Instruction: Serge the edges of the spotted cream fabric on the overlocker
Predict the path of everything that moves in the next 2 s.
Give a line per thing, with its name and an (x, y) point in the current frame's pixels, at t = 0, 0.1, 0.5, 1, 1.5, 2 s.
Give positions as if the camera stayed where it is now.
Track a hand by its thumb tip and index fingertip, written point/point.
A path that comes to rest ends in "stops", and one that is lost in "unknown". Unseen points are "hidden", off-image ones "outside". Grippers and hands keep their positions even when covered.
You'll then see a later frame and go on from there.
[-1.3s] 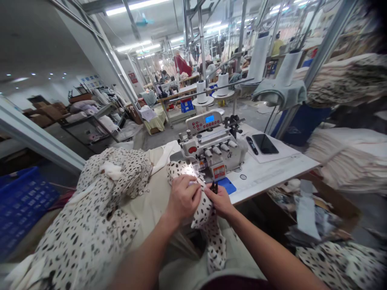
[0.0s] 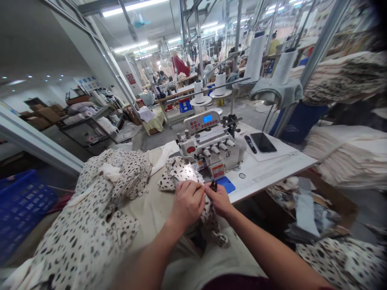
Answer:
spotted cream fabric piece: (192, 179) (191, 177) (189, 174) (187, 172) (183, 168) (181, 167)

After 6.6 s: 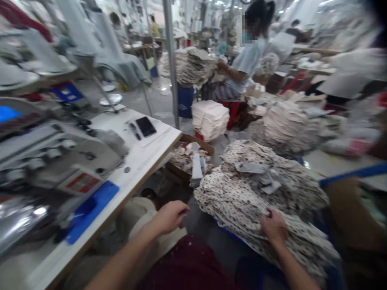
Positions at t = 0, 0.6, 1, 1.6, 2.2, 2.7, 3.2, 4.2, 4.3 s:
black thread snips: hidden (59, 268) (44, 270) (43, 273) hidden hidden hidden hidden hidden
right hand: (268, 215)/(268, 211) (59, 269)/(36, 284) (35, 277)/(28, 284) (37, 278)/(27, 288) outside outside outside outside outside

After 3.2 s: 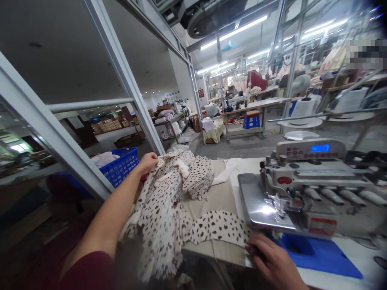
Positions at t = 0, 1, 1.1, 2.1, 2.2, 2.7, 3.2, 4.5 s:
black thread snips: hidden hidden hidden hidden hidden (274, 233) (284, 229) (313, 244)
curved spotted cream fabric panel: (216, 226) (218, 226) (220, 225) (225, 228) (225, 229) (241, 235) (247, 232) (257, 242)
thin cream fabric strip: (163, 158) (191, 212) (192, 220) (190, 200) (189, 200) (236, 243) (268, 235) (285, 222)
left hand: (163, 162)/(161, 161) (181, 209)/(191, 209) (188, 220)/(199, 224) (195, 191)/(192, 192) (199, 187)/(196, 190) (255, 227)/(249, 231) (263, 230)/(255, 220) (279, 217)/(277, 213)
right hand: (252, 250)/(247, 248) (249, 257)/(240, 245) (247, 257)/(241, 247) (201, 256)/(198, 254) (207, 245)/(203, 244) (260, 228)/(259, 235) (272, 226)/(268, 233) (291, 227)/(289, 230)

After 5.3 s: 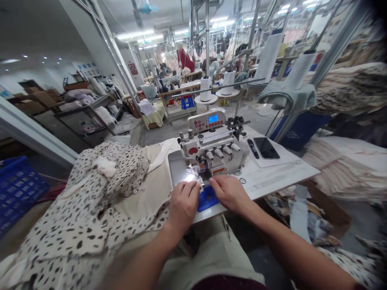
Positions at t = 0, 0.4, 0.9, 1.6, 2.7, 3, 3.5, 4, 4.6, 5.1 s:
black thread snips: hidden hidden hidden hidden (213, 198) (219, 194) (187, 209) (191, 217) (192, 219) (209, 190)
curved spotted cream fabric panel: (160, 216) (158, 218) (160, 215) (154, 215) (156, 227) (153, 229) (141, 204) (145, 225) (140, 228) (139, 225)
long spotted cream fabric panel: hidden hidden hidden hidden hidden hidden hidden (84, 198) (44, 169) (150, 203)
left hand: (198, 193)/(201, 185) (198, 192)/(201, 184) (197, 194)/(201, 182) (199, 194)/(200, 182) (203, 195)/(208, 191) (206, 194)/(210, 190) (117, 202)/(123, 203) (77, 208)/(77, 211) outside (167, 168)/(171, 141)
right hand: (212, 179)/(213, 190) (207, 183)/(209, 184) (206, 180)/(209, 184) (216, 187)/(213, 191) (205, 198)/(203, 193) (211, 192)/(211, 188) (191, 207)/(184, 204) (188, 217)/(187, 214) (188, 220)/(183, 213) (193, 193)/(205, 161)

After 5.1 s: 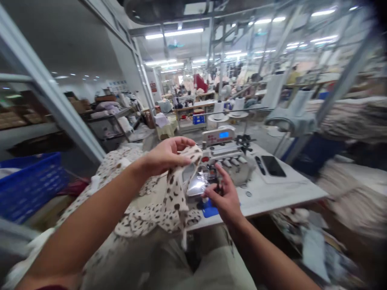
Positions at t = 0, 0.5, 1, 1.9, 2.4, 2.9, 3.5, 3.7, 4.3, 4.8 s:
black thread snips: (219, 189) hidden hidden (219, 207) (212, 201) (202, 205) (211, 212) (221, 209) (233, 202) (206, 201)
curved spotted cream fabric panel: (156, 217) (156, 217) (156, 217) (151, 214) (146, 213) (145, 210) (139, 211) (137, 212) (137, 212) (147, 210)
long spotted cream fabric panel: (177, 187) (240, 200) (237, 201) (240, 201) (235, 200) (233, 198) (206, 209) (195, 206) (198, 206) (227, 198)
left hand: (192, 163)/(194, 146) (233, 209)/(235, 195) (228, 226)/(227, 216) (192, 212)/(193, 213) (190, 207)/(188, 208) (188, 207)/(189, 210) (163, 205)/(161, 206) (128, 203)/(127, 203) (160, 187)/(156, 189) (192, 199)/(195, 196)
right hand: (206, 189)/(216, 167) (254, 177)/(249, 175) (240, 203)/(234, 194) (222, 213)/(210, 210) (206, 209)/(202, 209) (193, 208)/(200, 215) (207, 213)/(202, 202) (224, 211)/(215, 203) (232, 203)/(226, 194) (196, 200)/(196, 202)

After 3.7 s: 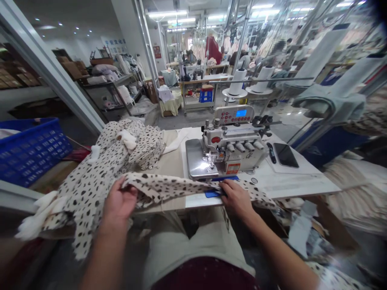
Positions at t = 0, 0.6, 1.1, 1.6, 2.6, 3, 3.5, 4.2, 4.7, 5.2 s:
black thread snips: (223, 192) (237, 186) (210, 184) (214, 182) (209, 187) (212, 186) (221, 181) (229, 182) hidden hidden
curved spotted cream fabric panel: (139, 196) (139, 196) (146, 194) (144, 193) (144, 194) (146, 193) (159, 189) (165, 187) (160, 188) (159, 186)
long spotted cream fabric panel: (197, 187) (201, 187) (235, 183) (237, 184) (238, 185) (239, 184) (238, 183) (222, 183) (217, 182) (216, 182)
left hand: (127, 177)/(125, 178) (162, 165)/(157, 167) (196, 180)/(199, 178) (198, 183)/(195, 179) (199, 180)/(194, 179) (200, 179)/(196, 179) (211, 173)/(208, 170) (213, 178)/(215, 175) (213, 177)/(214, 178) (211, 180)/(216, 176)
right hand: (225, 193)/(217, 185) (236, 187)/(231, 178) (200, 181)/(200, 184) (202, 181)/(203, 181) (197, 188)/(200, 188) (201, 184)/(203, 190) (211, 177)/(212, 185) (229, 170)/(222, 179) (223, 171)/(227, 178) (221, 171)/(225, 178)

